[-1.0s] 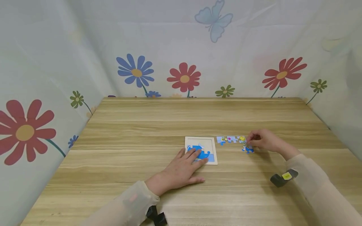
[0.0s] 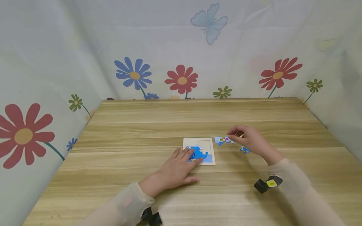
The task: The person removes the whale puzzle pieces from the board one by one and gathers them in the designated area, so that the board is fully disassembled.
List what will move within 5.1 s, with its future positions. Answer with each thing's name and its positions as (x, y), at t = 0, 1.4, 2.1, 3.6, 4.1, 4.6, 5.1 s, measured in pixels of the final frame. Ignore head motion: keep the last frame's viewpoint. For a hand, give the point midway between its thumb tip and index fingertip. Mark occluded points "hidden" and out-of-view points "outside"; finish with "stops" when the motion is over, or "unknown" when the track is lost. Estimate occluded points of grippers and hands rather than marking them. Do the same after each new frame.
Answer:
blue cross-shaped puzzle piece: (197, 150) (197, 150) (197, 150) (200, 148) (207, 145) (217, 144) (226, 146)
right hand: (224, 136) (196, 145) (195, 146) (199, 141) (204, 137) (214, 137) (224, 139)

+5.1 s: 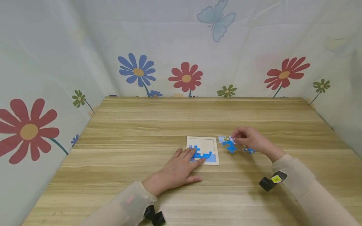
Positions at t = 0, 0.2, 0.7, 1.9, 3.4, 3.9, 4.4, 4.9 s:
blue cross-shaped puzzle piece: (231, 146) (234, 148) (238, 150) stops
right hand: (229, 139) (231, 140) (234, 143) (233, 143) (211, 137) (202, 140) (195, 144) (192, 146)

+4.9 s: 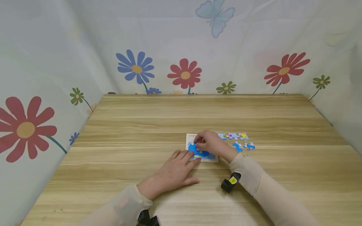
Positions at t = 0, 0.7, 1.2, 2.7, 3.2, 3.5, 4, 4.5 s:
whale head puzzle piece: (193, 147) (193, 147) (194, 144) (224, 142) (226, 146) stops
right hand: (192, 143) (191, 142) (193, 139) (220, 138) (222, 141) (222, 141) (221, 142) (221, 139)

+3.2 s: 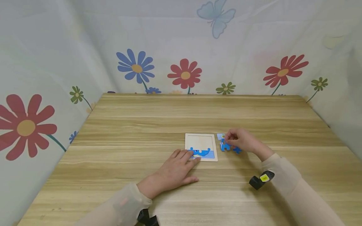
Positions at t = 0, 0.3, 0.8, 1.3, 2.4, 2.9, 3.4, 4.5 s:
right hand: (222, 141) (221, 141) (221, 142) (221, 139) (211, 142) (207, 147) stops

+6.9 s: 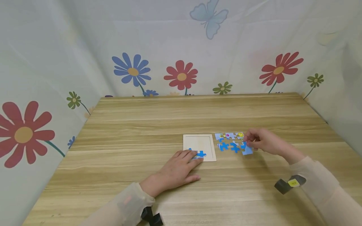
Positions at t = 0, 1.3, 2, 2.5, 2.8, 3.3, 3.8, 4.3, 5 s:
light blue corner puzzle piece: (247, 149) (251, 155) stops
left hand: (198, 166) (197, 166) (197, 166) (197, 166) (194, 164) (191, 164) stops
right hand: (240, 143) (245, 149) (245, 147) (238, 141) (231, 140) (218, 141) (205, 146) (199, 150) (199, 150)

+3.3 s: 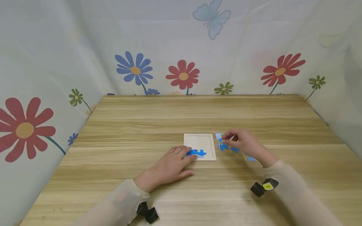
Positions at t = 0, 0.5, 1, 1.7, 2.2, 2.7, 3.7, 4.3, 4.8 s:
whale belly puzzle piece: (200, 153) (200, 153) (200, 153) (198, 152) (199, 152) (203, 148) (220, 147) (233, 153) (237, 158)
right hand: (219, 141) (205, 145) (199, 149) (199, 150) (199, 148) (203, 144) (220, 142) (232, 148) (236, 153)

